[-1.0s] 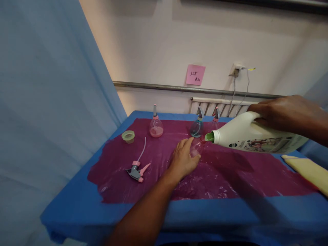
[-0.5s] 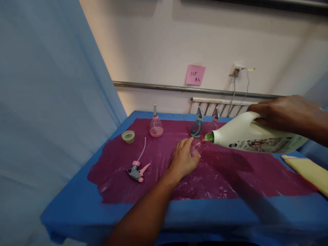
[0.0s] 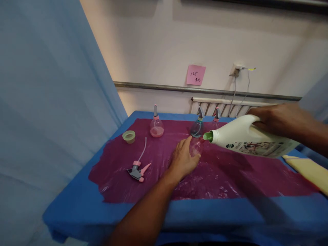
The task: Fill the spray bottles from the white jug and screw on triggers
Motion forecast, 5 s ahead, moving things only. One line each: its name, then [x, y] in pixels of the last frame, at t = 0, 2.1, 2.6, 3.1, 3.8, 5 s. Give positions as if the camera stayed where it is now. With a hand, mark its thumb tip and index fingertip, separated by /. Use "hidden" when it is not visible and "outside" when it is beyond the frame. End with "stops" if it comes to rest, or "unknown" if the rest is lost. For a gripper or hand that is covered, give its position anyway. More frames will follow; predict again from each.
clear pink spray bottle: [195, 148] [192, 155] [191, 153] [191, 151] [192, 149] [192, 148]
pink and grey spray trigger: [137, 172] hidden [135, 181] [198, 115] [212, 116] [192, 140]

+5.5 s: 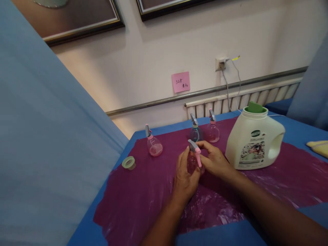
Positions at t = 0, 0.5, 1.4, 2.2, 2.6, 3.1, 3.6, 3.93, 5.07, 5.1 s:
right hand: [194, 153]/[191, 148] [192, 153]/[192, 137] [191, 155]/[192, 140] [195, 153]/[191, 139] [193, 154]/[193, 139] [196, 153]/[194, 137] [195, 153]/[193, 137] [193, 155]/[194, 138] [194, 156]/[194, 151] [194, 156]/[194, 152]

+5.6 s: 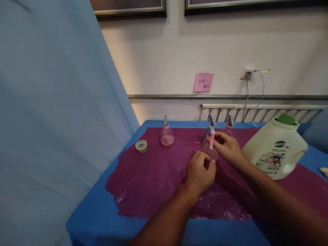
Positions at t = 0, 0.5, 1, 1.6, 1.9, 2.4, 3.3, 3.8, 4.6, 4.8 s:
clear pink spray bottle: [210, 151] [189, 139] [187, 141] [184, 139] [184, 136] stops
pink and grey spray trigger: [212, 135] [188, 122] [187, 124] [185, 122] stops
teal spray bottle: [208, 132] [208, 132] [208, 132] [208, 132] [208, 132] [208, 140] [209, 160] stops
green and grey spray trigger: [211, 120] [211, 120] [211, 120] [211, 120] [211, 120] [214, 121] [215, 141] [212, 142] [213, 141] [214, 140]
left hand: [211, 163]/[210, 164] [218, 171]/[217, 171] [220, 173]/[218, 173] [220, 172]/[217, 172] [222, 171]/[218, 173] [215, 164]/[213, 163] [215, 163]/[211, 150] [213, 162]/[209, 149] [214, 162]/[212, 151] [215, 162]/[212, 153]
right hand: [207, 139]/[208, 136] [184, 126]/[191, 125] [184, 129]/[187, 123] [183, 130]/[185, 125] [199, 122]/[202, 114] [210, 127]/[213, 125] [211, 151]/[215, 141] [213, 152]/[218, 135] stops

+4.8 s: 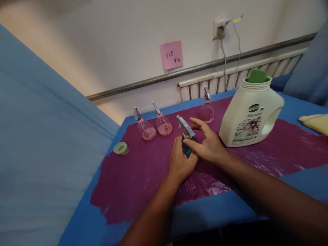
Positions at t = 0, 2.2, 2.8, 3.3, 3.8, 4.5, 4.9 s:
white detergent jug: [251, 114] [251, 114] [251, 114] [248, 118] [244, 123] [246, 126] [248, 124]
teal spray bottle: [188, 148] hidden [185, 147] [184, 147] [179, 151] stops
green and grey spray trigger: [186, 127] [144, 182] stops
right hand: [187, 140]/[189, 119] [164, 174]/[148, 171] unknown

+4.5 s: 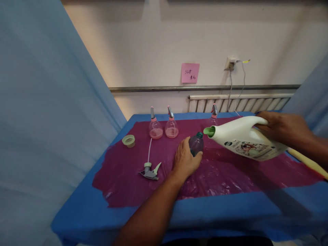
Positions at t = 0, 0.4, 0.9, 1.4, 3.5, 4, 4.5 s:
white detergent jug: [247, 139] [249, 137] [252, 133] [253, 131] hidden hidden [252, 125]
right hand: [252, 125]/[257, 124] [254, 120]/[257, 119] [257, 116]/[255, 113] [259, 112]/[257, 112] unknown

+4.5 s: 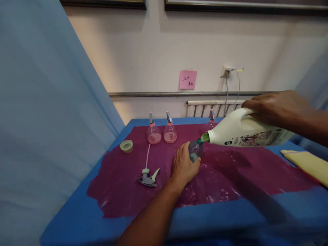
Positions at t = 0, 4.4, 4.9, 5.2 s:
green and grey spray trigger: [147, 180] [147, 180] [168, 159] [178, 148]

